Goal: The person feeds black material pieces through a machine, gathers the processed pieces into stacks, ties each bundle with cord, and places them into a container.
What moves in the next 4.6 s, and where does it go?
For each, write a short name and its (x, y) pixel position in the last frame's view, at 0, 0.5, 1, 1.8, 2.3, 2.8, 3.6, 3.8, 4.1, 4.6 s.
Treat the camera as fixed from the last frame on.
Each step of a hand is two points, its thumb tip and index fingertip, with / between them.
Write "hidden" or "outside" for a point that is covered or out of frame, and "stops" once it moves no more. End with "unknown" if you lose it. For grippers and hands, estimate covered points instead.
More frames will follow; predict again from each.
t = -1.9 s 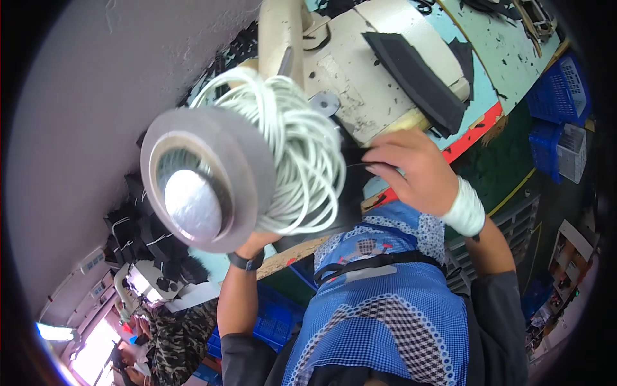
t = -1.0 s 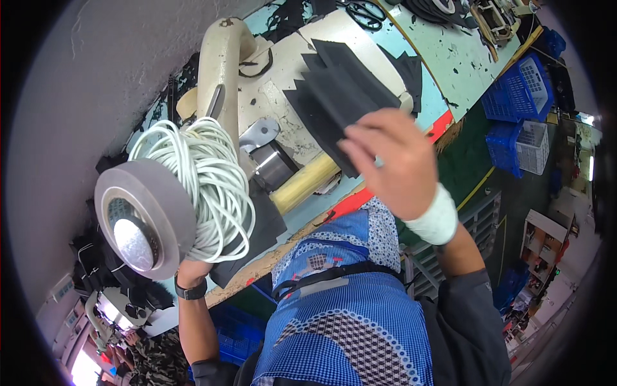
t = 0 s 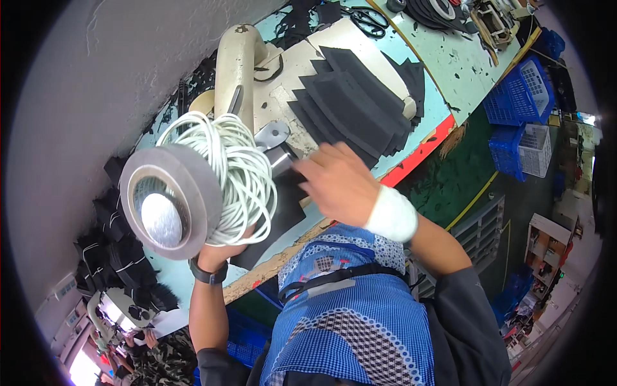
black fabric piece: (270, 227) (272, 245) (235, 259) (316, 137) (316, 137) (316, 137) (316, 137) (316, 137) (316, 137) hidden
black fabric piece: hidden hidden hidden hidden hidden hidden (265, 242) (254, 239) (294, 189) (325, 130)
left hand: (249, 208)/(245, 222) (261, 244)/(263, 238) (240, 221)/(245, 232) (299, 265)/(295, 266) (304, 261)/(302, 255) (298, 259)/(296, 251) (265, 228)/(272, 232) (253, 219)/(261, 217) (278, 208)/(287, 214) (306, 245)/(314, 254)
right hand: (314, 188)/(305, 165) (305, 227)/(304, 201) (304, 193)/(295, 173) (379, 161)/(371, 131) (372, 149)/(372, 124) (379, 155)/(380, 127) (317, 221)/(326, 216) (315, 227)/(322, 221) (317, 226)/(312, 227) (389, 106)/(364, 87)

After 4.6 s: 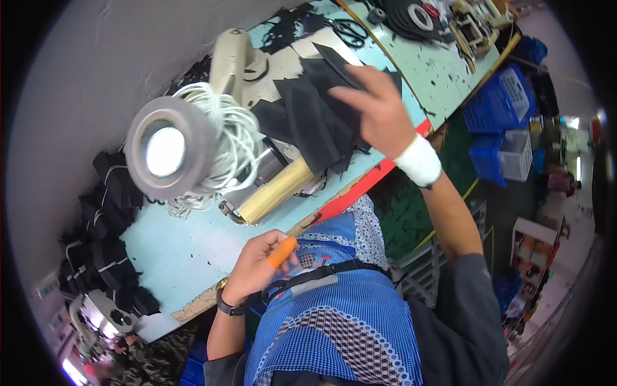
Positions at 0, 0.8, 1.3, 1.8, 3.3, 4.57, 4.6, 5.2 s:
stack of black fabric pieces: (316, 111) (309, 147) (319, 150) (342, 156) (376, 254) (340, 243) (334, 243) (351, 204)
black fabric piece: hidden hidden hidden hidden (388, 186) (388, 186) (388, 186) (377, 150)
left hand: (289, 237)/(297, 248) (312, 148)/(335, 142) (334, 149)/(349, 143) (344, 172)/(346, 154) (355, 268)/(357, 236) (328, 236)/(337, 214) (323, 234)/(331, 214) (337, 205)/(325, 190)
right hand: (367, 104)/(344, 87) (335, 127)/(333, 114) (352, 89)/(336, 86) (349, 154)/(347, 138) (359, 260)/(355, 224) (355, 242)/(359, 239) (360, 236)/(364, 235) (376, 165)/(373, 163)

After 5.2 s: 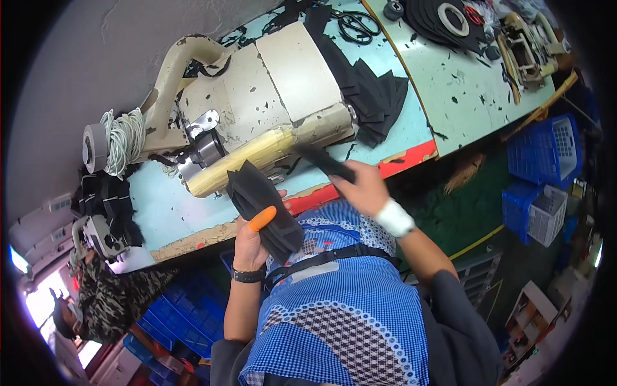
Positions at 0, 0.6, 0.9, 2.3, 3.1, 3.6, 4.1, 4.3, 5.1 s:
stack of black fabric pieces: (264, 209) (316, 195) (314, 182) (297, 174) (312, 206) (238, 243) (178, 266) (160, 244) (156, 235)
black fabric piece: (326, 162) (343, 177) hidden hidden hidden hidden hidden hidden hidden
small pile of black fabric pieces: (376, 101) (376, 101) (376, 101) (352, 93) (344, 182) hidden hidden hidden hidden
left hand: (268, 206)/(271, 188) (345, 212)/(315, 165) (334, 188)/(314, 161) (276, 185)/(283, 159) (302, 221)/(304, 171) (169, 271)/(173, 177) (147, 243)/(146, 216) (158, 268)/(165, 225) (157, 247)/(162, 223)
right hand: (337, 177)/(337, 174) (325, 219)/(314, 179) (322, 230)/(326, 159) (338, 95)/(362, 93) (368, 199)/(326, 184) (259, 271)/(233, 251) (171, 257)/(175, 243) (149, 248)/(168, 223) (145, 223)/(162, 212)

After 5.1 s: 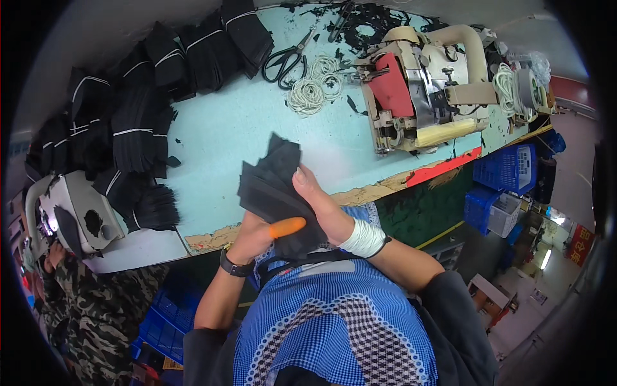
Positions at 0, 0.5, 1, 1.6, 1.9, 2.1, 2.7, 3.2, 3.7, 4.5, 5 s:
stack of black fabric pieces: (281, 198) (235, 178) (221, 183) (206, 204) (285, 217) (242, 169) (231, 326) (355, 267) (321, 273) (299, 273) (266, 264)
white cord loop: hidden hidden (329, 91) (274, 188) (296, 156) (272, 231) (304, 301) (340, 304) (326, 289) (295, 271) hidden
left hand: (292, 218)/(284, 179) (236, 195)/(205, 167) (229, 207)/(220, 169) (178, 219)/(236, 175) (274, 250)/(245, 171) (252, 197)/(209, 151) (263, 331)/(256, 279) (383, 310)/(350, 267) (324, 285)/(311, 252) (301, 280)/(303, 280) (260, 279)/(262, 276)
right hand: (293, 172)/(282, 162) (329, 96)/(332, 93) (323, 93)/(323, 98) (307, 177)/(311, 181) (294, 156)/(323, 179) (283, 241)/(332, 229) (359, 226)/(382, 220) (369, 214)/(388, 213) (350, 298)/(358, 286) (398, 344)/(389, 332) (284, 195)/(291, 182)

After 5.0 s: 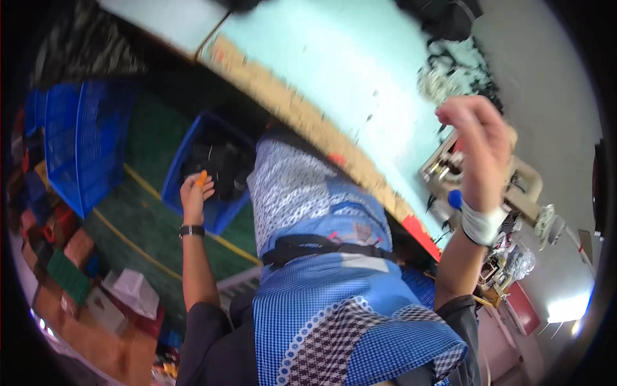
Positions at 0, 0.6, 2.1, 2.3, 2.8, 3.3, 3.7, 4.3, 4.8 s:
thick bundle of black fabric pieces: (453, 17) (464, 52) (329, 180) (318, 190) (313, 129) (366, 257) (332, 303) (373, 299) (362, 300)
white cord loop: hidden (475, 43) (456, 248) (357, 187) (459, 254) hidden hidden hidden hidden
left hand: (201, 176)/(203, 176) (332, 58)/(327, 55) (313, 184)/(339, 159) (302, 219)/(324, 191) (318, 77)/(330, 108) (405, 148)/(404, 137) (370, 193)/(387, 194) (413, 241)/(433, 232) (418, 264)/(434, 260)
right hand: (453, 108)/(448, 109) (463, 48)/(466, 65) (421, 250)/(404, 265) (377, 210)/(373, 215) (369, 216)/(458, 150) (354, 273)/(352, 254) (324, 313)/(330, 291) (371, 308)/(368, 289) (361, 312)/(356, 293)

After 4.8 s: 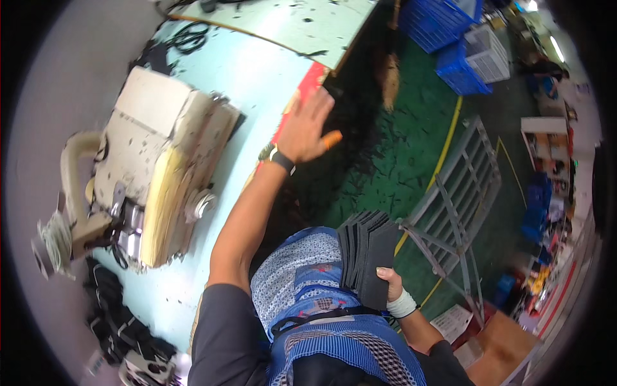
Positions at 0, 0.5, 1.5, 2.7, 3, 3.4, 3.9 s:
thick bundle of black fabric pieces: (368, 256) (358, 239) (176, 309) (163, 328) stops
white cord loop: hidden hidden (200, 300) (201, 357) (203, 350) (207, 350) hidden
thin stack of black fabric pieces: hidden hidden hidden hidden (184, 334) (188, 334) (178, 287)
left hand: (329, 129)/(318, 96) (321, 213)/(324, 207) (170, 326)/(170, 317) (158, 329)/(166, 317) (162, 327)/(170, 320) (172, 333)/(176, 322) (173, 347)/(177, 333)
right hand: (378, 272)/(359, 258) (355, 257)/(361, 225) (175, 310)/(175, 281) (174, 347)/(164, 333) (176, 344)/(181, 339) (179, 335)/(182, 329) (152, 332)/(152, 317)

